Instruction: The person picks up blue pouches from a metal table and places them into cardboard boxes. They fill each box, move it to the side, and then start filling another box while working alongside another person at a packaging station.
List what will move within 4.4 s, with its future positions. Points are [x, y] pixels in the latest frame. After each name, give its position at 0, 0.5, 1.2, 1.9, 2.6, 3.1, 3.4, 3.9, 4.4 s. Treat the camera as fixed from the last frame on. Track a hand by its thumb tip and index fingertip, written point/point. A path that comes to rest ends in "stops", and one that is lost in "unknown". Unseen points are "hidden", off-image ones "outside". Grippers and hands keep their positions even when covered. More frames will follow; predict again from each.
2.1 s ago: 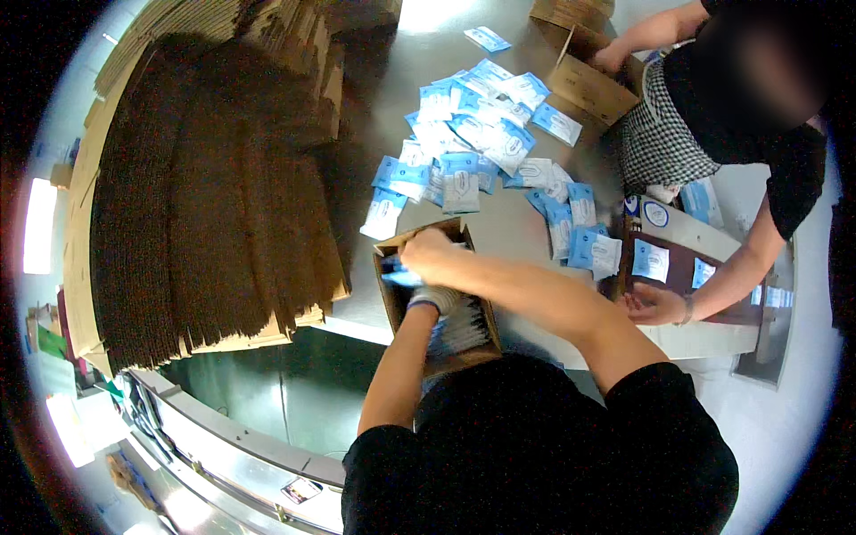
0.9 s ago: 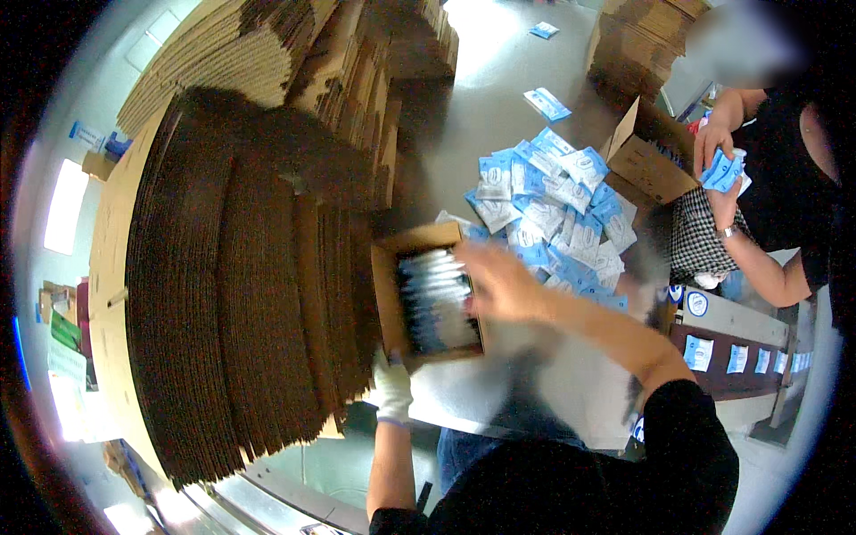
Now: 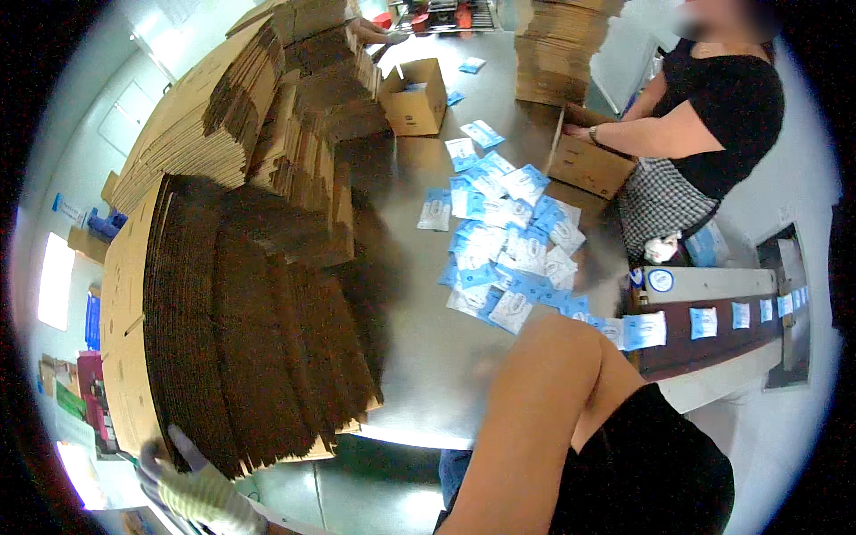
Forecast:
cardboard box: hidden hidden [589, 360] [550, 422] [550, 357] [509, 380] [508, 375] [503, 381] [499, 395]
bunch of blue pouches: hidden hidden hidden hidden [679, 316] [679, 316] [643, 327] [607, 335] [518, 412]
left hand: [171, 435]/[151, 440] [151, 420]/[124, 399] [487, 473]/[470, 441] [548, 469]/[536, 467] [484, 426]/[475, 412] [535, 444]/[529, 442] [535, 437]/[532, 434] [546, 437]/[542, 435] [568, 427]/[567, 409]

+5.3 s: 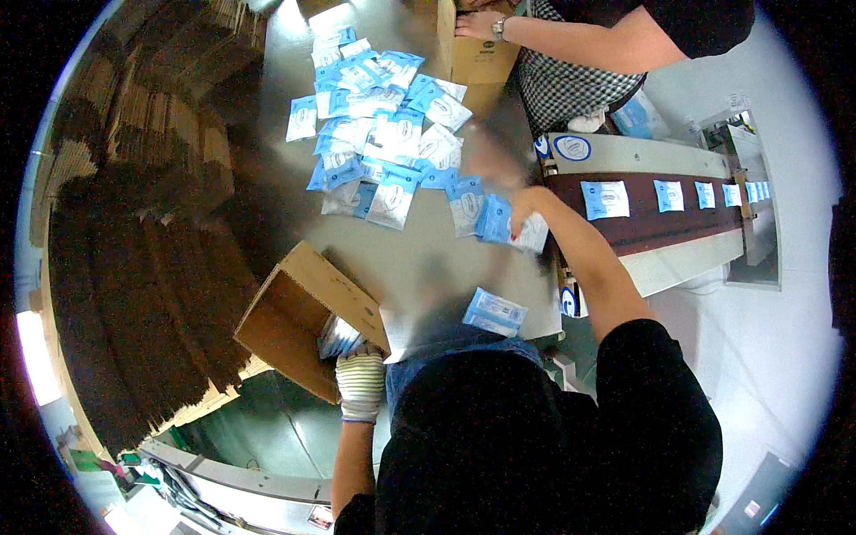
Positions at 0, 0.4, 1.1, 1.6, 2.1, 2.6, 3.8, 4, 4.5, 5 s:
cardboard box: [314, 321] [313, 321] [336, 312] [318, 317] [316, 323] [324, 322] [341, 285] [351, 303] [323, 306] [271, 105]
bunch of blue pouches: [511, 223] [478, 272] [326, 326] [323, 320] [323, 320] [323, 320] hidden hidden hidden hidden
bunch of blue pouches: hidden hidden hidden hidden [510, 211] [486, 239] [265, 319] [295, 311] [272, 302] hidden
left hand: [375, 361]/[370, 355] [374, 363]/[371, 354] [400, 347]/[395, 346] [379, 358]/[376, 356] [378, 365]/[375, 356] [385, 359]/[383, 355] [387, 347]/[384, 346] [402, 356]/[396, 357] [323, 387]/[308, 375] unknown
right hand: [519, 240]/[511, 221] [481, 294]/[483, 257] [325, 322]/[309, 312] [489, 232]/[483, 212] [550, 187]/[547, 176] [498, 249]/[496, 230] [295, 312]/[270, 291] [294, 312]/[283, 299] [362, 379]/[345, 358] [250, 137]/[249, 128]

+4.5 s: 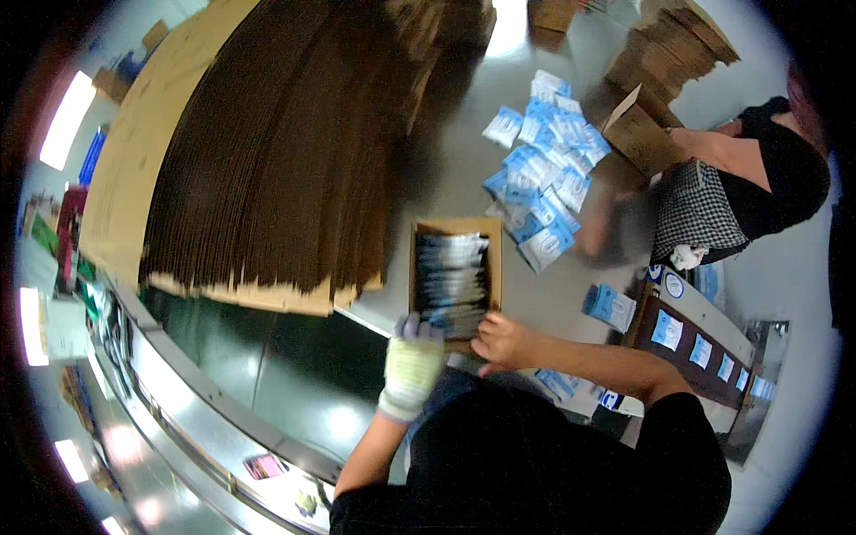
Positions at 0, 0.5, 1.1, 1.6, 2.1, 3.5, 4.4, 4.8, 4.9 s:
cardboard box: [455, 281] [487, 93] [518, 45] stops
cardboard box: hidden hidden outside [662, 153] [578, 313] [530, 274] [448, 294] stops
blue and white pouch: [558, 383] [558, 383] [558, 383] [577, 279] hidden hidden hidden hidden hidden
left hand: [444, 350]/[438, 330] [142, 182]/[104, 149] [309, 381]/[106, 273] [554, 332]/[421, 165] [487, 347]/[480, 338] [466, 318]/[461, 297] [470, 361]/[458, 354] stops
right hand: [478, 362]/[475, 336] [491, 106]/[492, 99] [544, 334]/[544, 313] [574, 297]/[583, 274] [639, 273]/[632, 266] [590, 320]/[608, 292] [561, 360]/[566, 346] [635, 323]/[638, 304] [625, 334]/[627, 310]

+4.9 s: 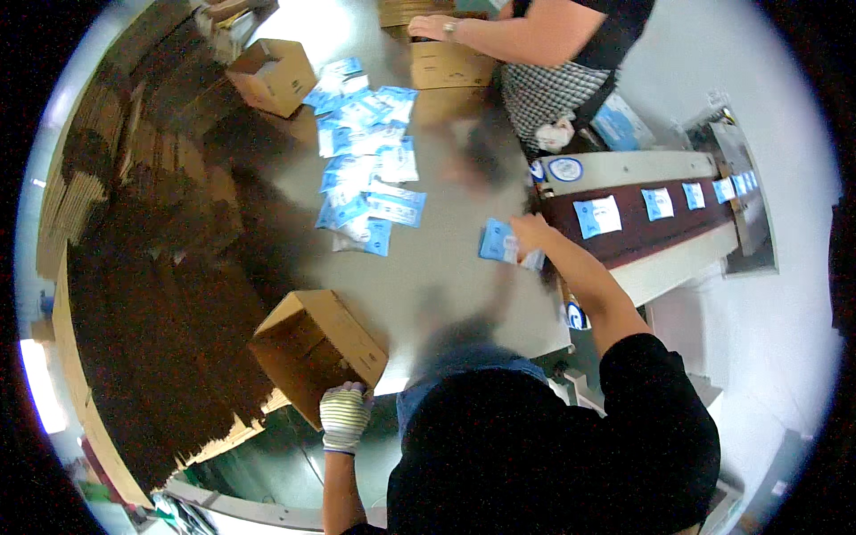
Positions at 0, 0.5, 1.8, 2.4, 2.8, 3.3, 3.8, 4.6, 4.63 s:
cardboard box: [318, 356] [317, 363] [347, 346] [377, 325] [363, 341] [357, 337] stops
bunch of blue pouches: [510, 243] [391, 211] [400, 275] [368, 362] [376, 356] [369, 347] [369, 347] hidden hidden
bunch of blue pouches: hidden hidden [512, 242] [512, 242] [512, 242] [512, 242] [496, 260] [359, 322] [359, 325]
left hand: [370, 395]/[359, 395] [371, 402]/[364, 399] [410, 385]/[407, 382] [416, 379]/[413, 377] [427, 379]/[423, 370] [417, 382]/[413, 368] [414, 380]/[410, 369] [428, 372]/[423, 363] [429, 372]/[424, 363]
right hand: [520, 261]/[510, 236] [390, 223]/[394, 193] [412, 317]/[413, 271] [394, 355]/[378, 341] [387, 353]/[381, 342] [508, 228]/[497, 210] [516, 284]/[502, 250] [359, 315]/[354, 306] [361, 319]/[355, 310]

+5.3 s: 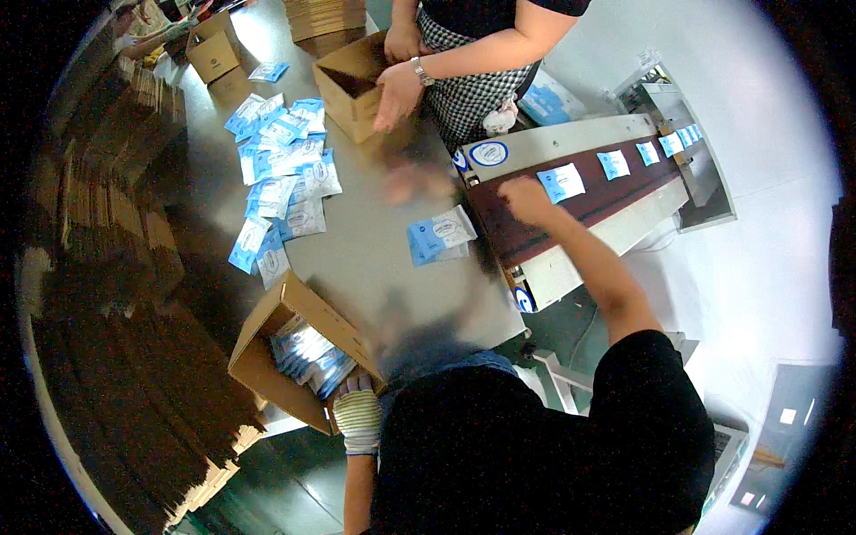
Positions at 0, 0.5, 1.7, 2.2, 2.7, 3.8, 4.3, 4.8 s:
cardboard box: [305, 352] [303, 361] [322, 371] [327, 342] [315, 348] [184, 95] stops
bunch of blue pouches: [441, 237] [439, 233] [335, 272] [242, 334] [250, 372] hidden hidden hidden
blue and white pouch: [273, 259] [273, 259] [273, 259] [273, 259] [273, 259] [258, 272] [267, 273] [267, 273]
left hand: [367, 392]/[360, 376] [368, 396]/[360, 382] [366, 394]/[359, 388] [302, 333]/[291, 324] [309, 406]/[283, 390] unknown
right hand: [514, 205]/[507, 195] [459, 234]/[453, 211] [359, 280]/[344, 255] [273, 354]/[231, 285] [304, 400]/[269, 386] [263, 315]/[248, 305] [310, 320]/[296, 307] [399, 187]/[390, 178]

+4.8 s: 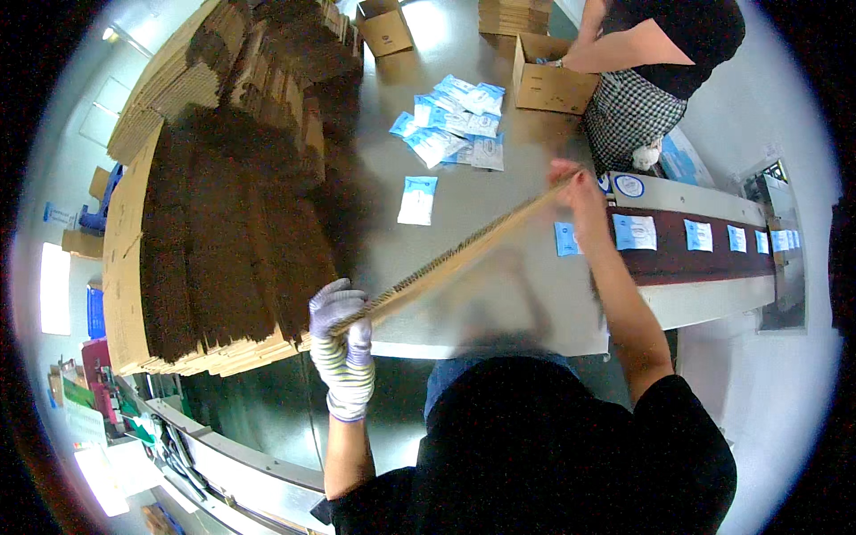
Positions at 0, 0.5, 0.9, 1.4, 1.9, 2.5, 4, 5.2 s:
cardboard box: [455, 257] [442, 287] [441, 304] [456, 324] [456, 291] [400, 302] [396, 295] [435, 294]
bunch of blue pouches: hidden hidden hidden hidden hidden [583, 236] [600, 217] [460, 316]
left hand: [369, 320]/[359, 309] [342, 316]/[345, 317] [388, 347]/[374, 328] [457, 331]/[447, 318] [429, 341]/[431, 329] [406, 365]/[403, 362] [436, 347]/[427, 344] [488, 343]/[485, 333]
right hand: [564, 174]/[555, 167] [497, 248]/[528, 185] [491, 306]/[510, 227] [506, 281]/[503, 256] [444, 333]/[462, 302] [431, 294]/[433, 282] [587, 239]/[585, 219] [454, 321]/[443, 306]

